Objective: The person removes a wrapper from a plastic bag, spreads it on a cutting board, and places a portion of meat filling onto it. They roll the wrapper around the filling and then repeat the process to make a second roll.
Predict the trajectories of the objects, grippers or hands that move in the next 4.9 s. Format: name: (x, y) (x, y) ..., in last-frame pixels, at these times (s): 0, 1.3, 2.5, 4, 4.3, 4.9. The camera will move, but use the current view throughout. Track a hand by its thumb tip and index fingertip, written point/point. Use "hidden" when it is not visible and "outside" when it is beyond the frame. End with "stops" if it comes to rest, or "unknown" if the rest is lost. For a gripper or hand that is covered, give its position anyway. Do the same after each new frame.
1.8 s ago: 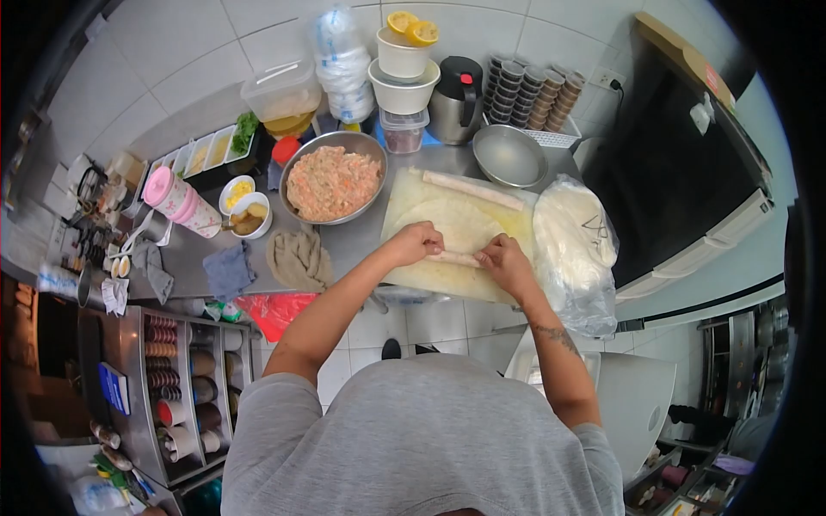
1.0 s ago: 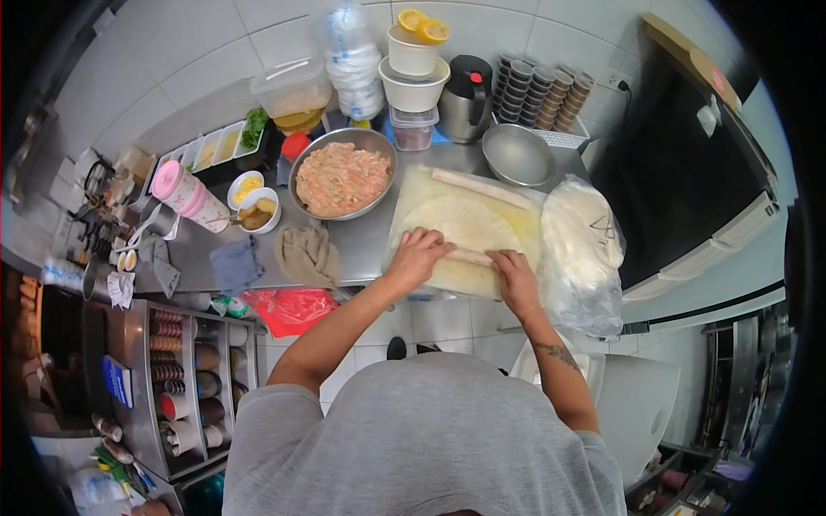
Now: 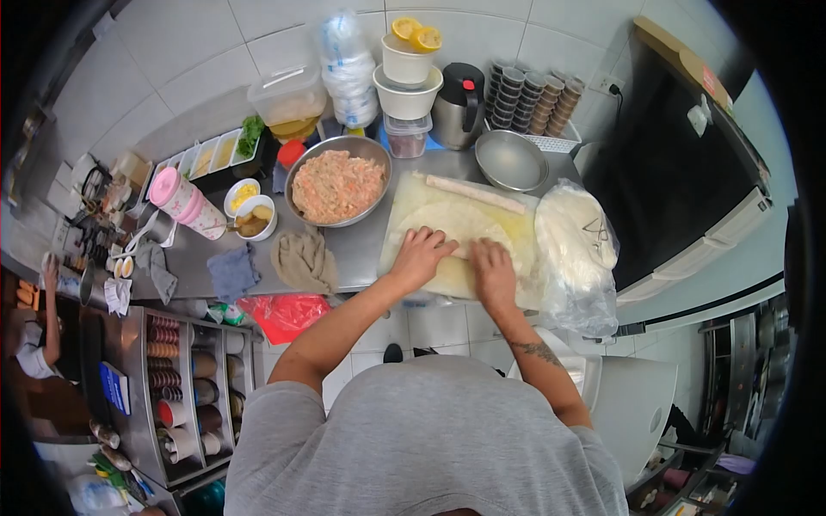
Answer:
spring roll wrapper with meat filling: (462, 249) (463, 240) (459, 228) (461, 212) (462, 206) (466, 227)
left hand: (434, 257)/(455, 244) (423, 243)/(446, 229) (425, 233)/(444, 219) (430, 216)/(445, 205) (435, 209)/(447, 194) (445, 235)/(447, 225)
right hand: (477, 264)/(473, 245) (497, 246)/(493, 233) (485, 242)/(471, 224) (482, 223)/(471, 207) (469, 219)/(462, 198) (458, 239)/(462, 223)

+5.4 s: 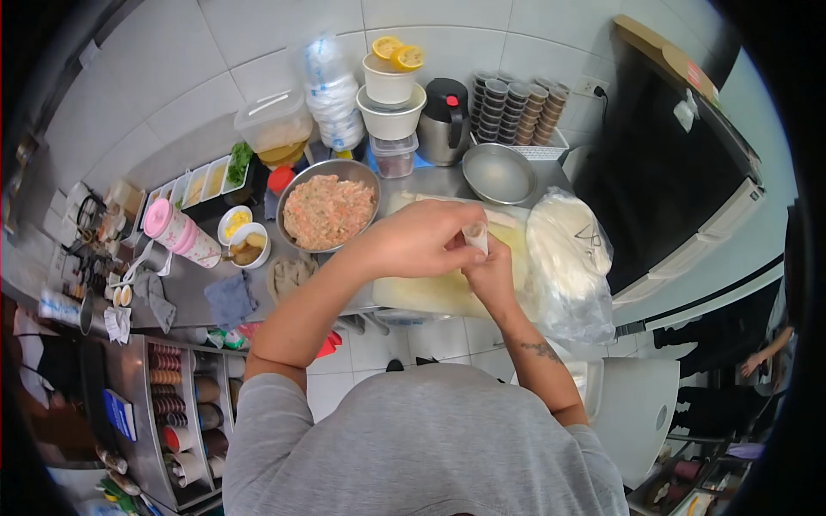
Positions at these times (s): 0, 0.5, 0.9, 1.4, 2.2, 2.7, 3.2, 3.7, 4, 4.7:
spring roll wrapper with meat filling: (475, 248) (468, 253) (464, 233) (516, 234) (506, 214) (489, 222) (484, 230) (495, 228) (518, 221) (511, 223)
left hand: (474, 252)/(474, 239) (459, 226)/(466, 216) (438, 230)/(465, 213) (484, 176)/(507, 159) (495, 184)/(513, 177) (488, 180)/(488, 171) (481, 196)/(492, 194) (481, 193)/(502, 191) (487, 195)/(495, 185) (508, 188)/(524, 186)
right hand: (449, 246)/(449, 236) (444, 234)/(443, 235) (446, 212)/(442, 216) (496, 189)/(502, 206) (495, 169)/(493, 180) (466, 189)/(471, 200) (471, 193)/(472, 197) (480, 187)/(479, 194) (496, 180)/(511, 201) (501, 174)/(499, 184)

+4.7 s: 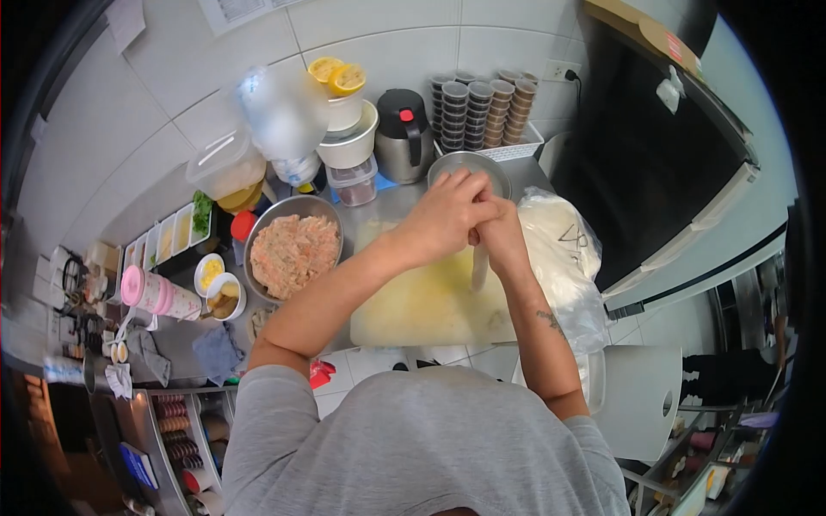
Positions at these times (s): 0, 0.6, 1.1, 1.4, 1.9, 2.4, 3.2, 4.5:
spring roll wrapper with meat filling: (480, 258) (473, 263) (450, 261) (451, 261) (461, 270) (467, 255) (487, 251) (453, 283)
left hand: (473, 220)/(491, 216) (464, 259)/(455, 271) (429, 247)/(440, 225) (444, 262)/(449, 243) (444, 230)/(461, 214) (445, 247)/(470, 230) (454, 181)/(466, 178) (429, 267)/(466, 254)
right hand: (464, 202)/(463, 213) (539, 223)/(498, 216) (426, 288)/(430, 283) (421, 260)/(422, 252) (439, 239)/(439, 243) (449, 237)/(449, 244) (474, 206)/(481, 228) (442, 250)/(448, 260)

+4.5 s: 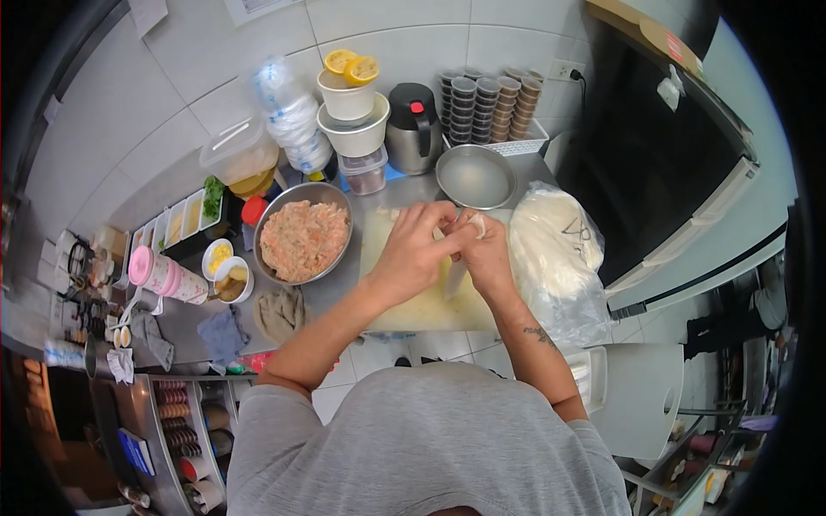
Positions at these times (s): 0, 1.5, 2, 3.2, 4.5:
left hand: (437, 245)/(473, 232) (449, 229)/(452, 221) (462, 233)/(457, 206) (478, 212)/(468, 196) (433, 269)/(445, 248)
right hand: (450, 230)/(455, 240) (429, 240)/(431, 243) (429, 237)/(434, 237) (499, 232)/(497, 238) (494, 220)/(491, 222)

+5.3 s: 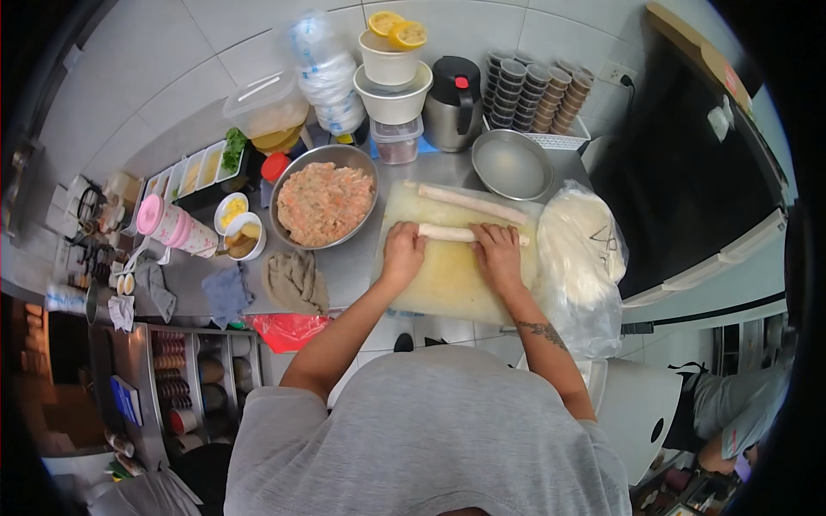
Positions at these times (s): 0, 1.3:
left hand: (422, 238)/(416, 234) (429, 235)/(434, 221)

